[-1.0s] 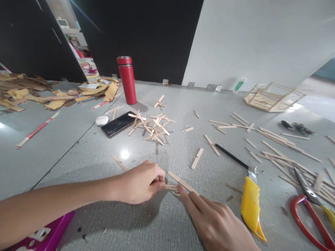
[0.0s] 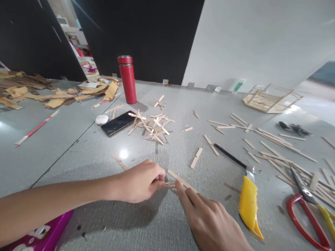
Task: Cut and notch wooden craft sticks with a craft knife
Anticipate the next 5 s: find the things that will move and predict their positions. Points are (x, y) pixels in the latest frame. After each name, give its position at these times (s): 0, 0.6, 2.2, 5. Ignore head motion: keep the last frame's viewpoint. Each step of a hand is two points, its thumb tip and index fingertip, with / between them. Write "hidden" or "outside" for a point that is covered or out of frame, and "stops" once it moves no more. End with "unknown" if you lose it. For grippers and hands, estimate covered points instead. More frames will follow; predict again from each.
notched wooden craft stick: (170, 185) (179, 169) (199, 199) (196, 188)
slim metal craft knife: hidden (191, 179) hidden (228, 181)
left hand: (165, 183)/(156, 193) (169, 173)/(166, 182) (170, 215)/(195, 210) (187, 196)/(187, 208)
right hand: (199, 210)/(178, 183) (210, 189)/(188, 168) unknown

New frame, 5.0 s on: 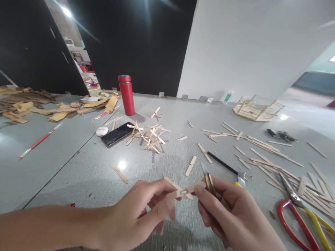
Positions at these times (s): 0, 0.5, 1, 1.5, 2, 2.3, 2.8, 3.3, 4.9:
notched wooden craft stick: (184, 192) (181, 199) (181, 193) (169, 193) (169, 195) (169, 195) (169, 195) (169, 195) hidden
slim metal craft knife: (209, 184) hidden hidden hidden hidden hidden hidden hidden (222, 204)
left hand: (176, 198)/(178, 212) (180, 202)/(177, 217) (176, 194)/(174, 211) (167, 192)/(157, 206) (166, 193)/(157, 208) (165, 194)/(156, 209) (166, 194)/(156, 208) (166, 195)/(155, 209) (165, 207)/(178, 207)

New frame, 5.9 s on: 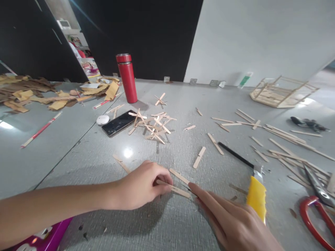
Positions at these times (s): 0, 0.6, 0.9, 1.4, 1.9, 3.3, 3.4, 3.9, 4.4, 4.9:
left hand: (173, 189)/(171, 194) (174, 186)/(167, 197) (175, 186)/(166, 197) (174, 187)/(166, 196) (175, 186)/(166, 197) (177, 187)/(166, 197) (178, 188)/(166, 197) (182, 190)/(167, 197) stops
right hand: (210, 207)/(189, 186) (209, 215)/(182, 191) (208, 215)/(181, 190) (204, 215)/(180, 189) (205, 215)/(181, 188) (209, 214)/(182, 190) (209, 214)/(182, 190) (206, 214)/(182, 190) (206, 214)/(182, 190) (205, 218)/(184, 190)

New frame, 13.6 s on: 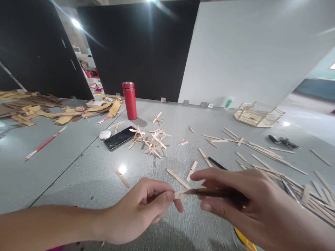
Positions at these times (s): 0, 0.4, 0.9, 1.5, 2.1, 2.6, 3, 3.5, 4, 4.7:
notched wooden craft stick: (182, 194) (183, 191) (181, 207) (179, 217) (175, 206) (172, 202) (179, 198) (176, 183) (175, 179) (182, 183)
slim metal craft knife: (210, 192) (204, 180) (207, 185) (199, 185) (193, 191) (201, 184) (200, 188) (207, 186) (187, 200) (182, 196)
left hand: (178, 192)/(181, 214) (178, 189)/(182, 213) (175, 206)/(183, 209) (173, 211)/(179, 218) (165, 215)/(167, 215) (164, 185)/(160, 203) (181, 202)/(180, 214) (176, 189)/(180, 207) (181, 190)/(193, 193) (180, 197)/(181, 212)
right hand: (205, 195)/(194, 182) (186, 184)/(189, 199) (186, 187)/(196, 211) (178, 187)/(190, 211) (176, 189)/(183, 214) (183, 181)/(187, 206) (181, 183)/(186, 206) (190, 178)/(190, 171) (181, 195)/(172, 187) (184, 192)/(179, 197)

